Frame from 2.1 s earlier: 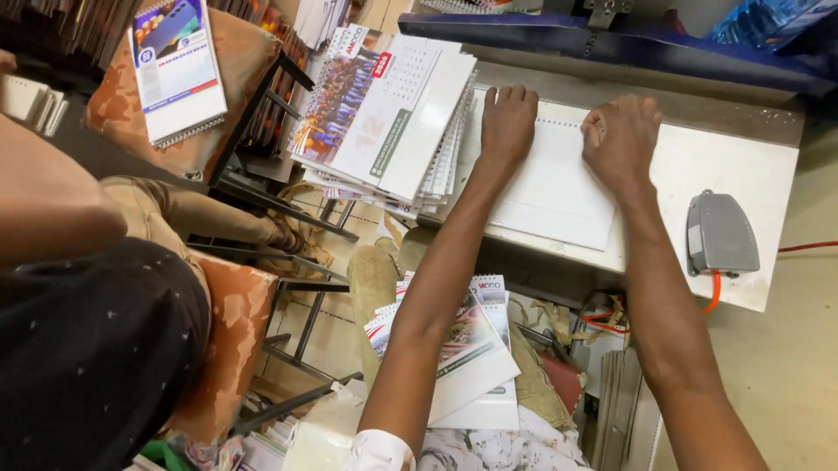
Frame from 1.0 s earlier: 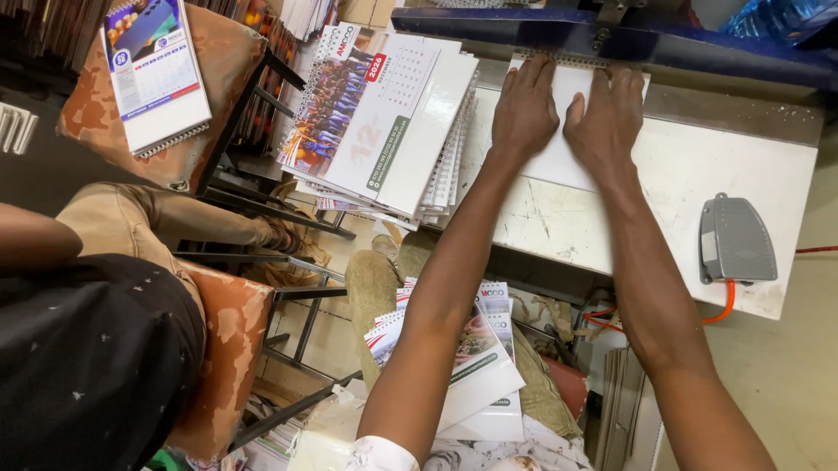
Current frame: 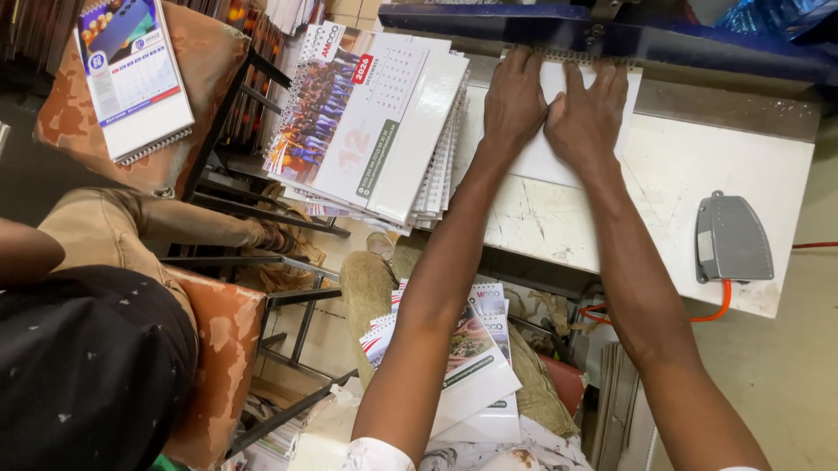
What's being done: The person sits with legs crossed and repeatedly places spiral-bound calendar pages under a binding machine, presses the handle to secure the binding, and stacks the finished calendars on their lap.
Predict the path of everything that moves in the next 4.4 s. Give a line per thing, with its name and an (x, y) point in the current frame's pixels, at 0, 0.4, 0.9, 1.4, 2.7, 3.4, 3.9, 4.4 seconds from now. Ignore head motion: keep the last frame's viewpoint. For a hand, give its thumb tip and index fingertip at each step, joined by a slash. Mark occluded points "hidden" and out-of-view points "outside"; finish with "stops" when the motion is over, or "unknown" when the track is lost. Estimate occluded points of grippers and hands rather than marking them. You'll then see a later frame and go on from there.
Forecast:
spiral-bound desk calendar with white back: (563, 120) (553, 121) (549, 115) (552, 114) (543, 113) (635, 239) (458, 346) (450, 360)
left hand: (537, 77)/(540, 57) (525, 86)/(525, 53) (537, 182)/(532, 124) (537, 173)/(540, 138) (534, 177)/(544, 149) (504, 241)/(487, 255) (355, 286)/(362, 287) (411, 212)/(405, 204)
right hand: (563, 98)/(574, 64) (540, 99)/(570, 64) (544, 92)/(582, 61) (545, 102)/(576, 63) (525, 228)/(554, 190) (747, 237)/outside (493, 374)/(522, 382) (479, 327)/(496, 324)

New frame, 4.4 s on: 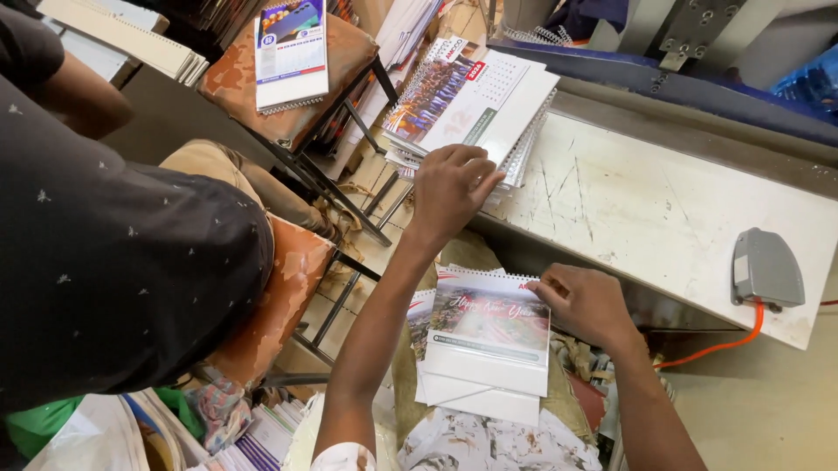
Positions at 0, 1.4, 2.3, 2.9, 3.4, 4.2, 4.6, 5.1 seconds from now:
spiral-bound desk calendar with white back: (469, 105) (655, 149) (656, 212) (653, 208) (633, 219) (611, 157) stops
left hand: (500, 173)/(495, 168) (612, 245)/(645, 244) (607, 174)/(621, 177) (587, 167)/(612, 171) (600, 150)/(624, 158) (606, 135)/(612, 123) (608, 125)/(613, 108) (614, 117)/(608, 99)
right hand: (532, 285)/(546, 290) (668, 190)/(671, 208) (686, 195)/(701, 201) (704, 197)/(716, 194) (707, 192)/(713, 196) (679, 110)/(665, 127) (646, 129)/(654, 120) (628, 126)/(648, 105)

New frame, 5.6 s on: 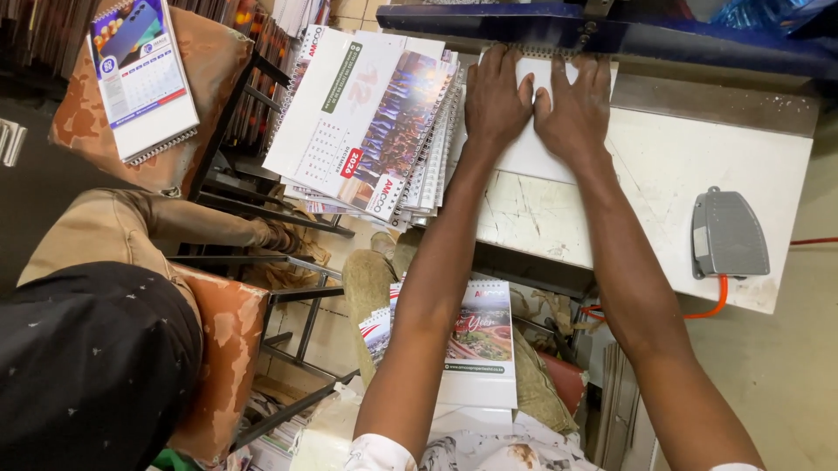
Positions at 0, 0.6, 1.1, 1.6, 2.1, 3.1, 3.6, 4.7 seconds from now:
spiral-bound desk calendar with white back: (541, 115) (536, 111) (536, 111) (535, 111) (534, 109) (524, 368) (439, 344) (443, 340)
spiral-bound desk calendar with white back: (359, 122) (359, 122) (359, 122) (359, 122) (359, 122) (359, 122) (359, 122) (586, 203)
left hand: (528, 76)/(516, 52) (521, 170)/(525, 144) (521, 170)/(522, 149) (519, 170)/(520, 149) (525, 162)/(532, 140) (461, 356)/(480, 351) (362, 261)/(350, 243) (518, 204)/(533, 187)
right hand: (539, 90)/(560, 57) (533, 90)/(555, 56) (698, 174)/(720, 150) (698, 182)/(715, 176) (530, 228)/(532, 198) (555, 377)/(553, 351) (477, 339)/(514, 349) (648, 203)/(670, 194)

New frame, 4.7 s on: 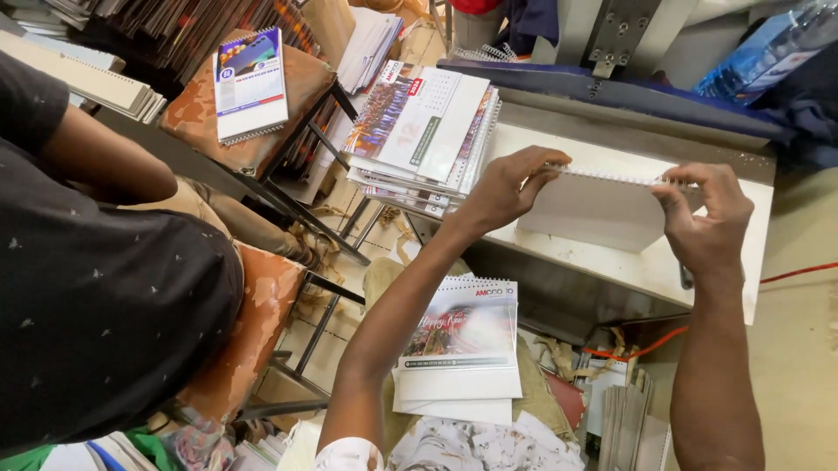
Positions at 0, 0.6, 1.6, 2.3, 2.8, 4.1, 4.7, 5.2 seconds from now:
spiral-bound desk calendar with white back: (602, 207) (604, 219) (565, 177) (570, 157) (569, 157) (565, 155) (561, 152) (561, 147)
left hand: (555, 176)/(568, 161) (562, 198)/(568, 196) (539, 144)/(551, 137) (544, 130)/(556, 102) (554, 130)/(552, 108) (552, 115)/(549, 102) (551, 188)/(554, 163) (550, 186)/(551, 167)
right hand: (654, 182)/(670, 177) (646, 214)/(658, 206) (594, 133)/(596, 135) (578, 129)/(591, 113) (573, 133)/(589, 117) (569, 127)/(588, 108) (567, 127)/(585, 111) (577, 175)/(588, 163)

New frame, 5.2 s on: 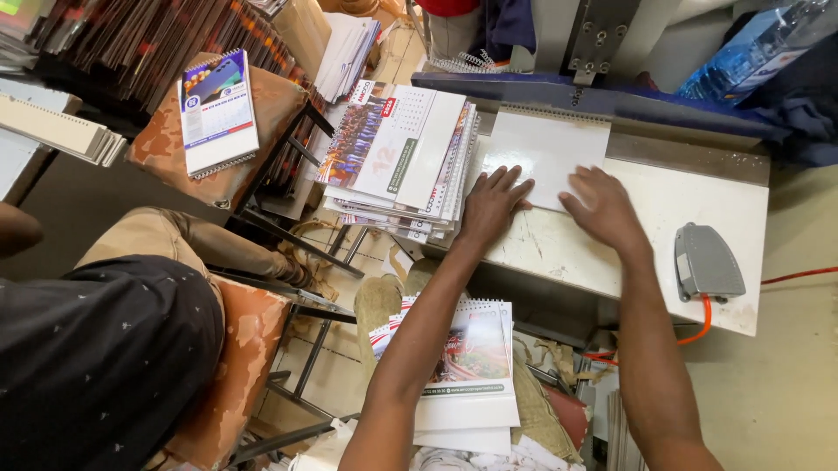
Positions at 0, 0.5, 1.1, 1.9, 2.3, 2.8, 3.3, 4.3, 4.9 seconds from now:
spiral-bound desk calendar with white back: (543, 160) (543, 160) (541, 157) (540, 150) (663, 140) (553, 273) (499, 311) (492, 379) (709, 254)
small bunch of spiral-bound calendars: (384, 340) (384, 340) (384, 340) (384, 340) (384, 340) (384, 340) (384, 340) (473, 359) (680, 205)
left hand: (533, 205)/(534, 183) (527, 202)/(531, 182) (526, 198)/(526, 178) (525, 219)/(531, 212) (495, 258)/(499, 245) (492, 286)/(487, 254) (323, 293)/(343, 285) (443, 401)/(398, 325) (434, 341)/(444, 309)
right hand: (560, 195)/(572, 179) (672, 224)/(710, 206) (632, 230)/(635, 220) (550, 173)/(539, 168) (761, 207)/(800, 250) (595, 284)/(598, 244) (519, 368)/(496, 356) (534, 396)/(531, 381) (762, 317)/(750, 252)

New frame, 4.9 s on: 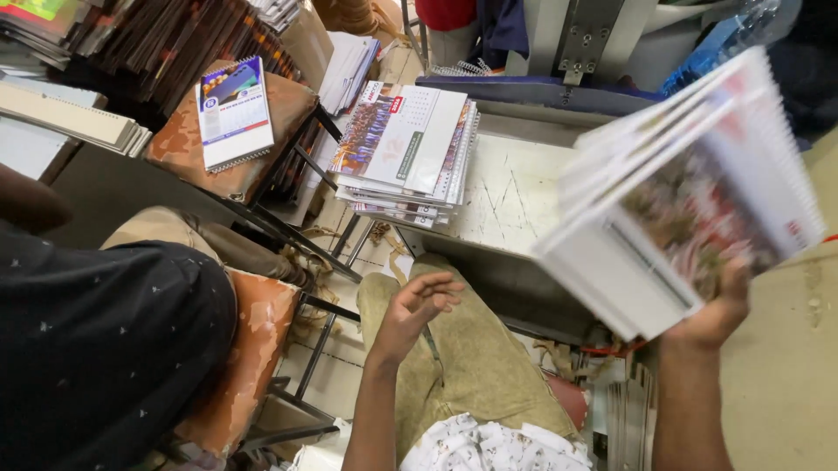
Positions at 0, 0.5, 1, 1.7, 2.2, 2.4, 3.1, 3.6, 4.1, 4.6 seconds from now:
spiral-bound desk calendar with white back: (399, 136) (399, 136) (399, 136) (399, 118) (574, 117) (592, 126) (587, 193) (593, 207) (555, 211) (544, 162)
left hand: (444, 300)/(452, 277) (408, 340)/(411, 332) (416, 298)/(415, 289) (343, 127)/(318, 126) (586, 224)/(598, 223) (600, 209)/(616, 207) (532, 180)/(545, 186) (530, 187)/(555, 184) (526, 163)/(534, 154) (529, 145)/(543, 128)

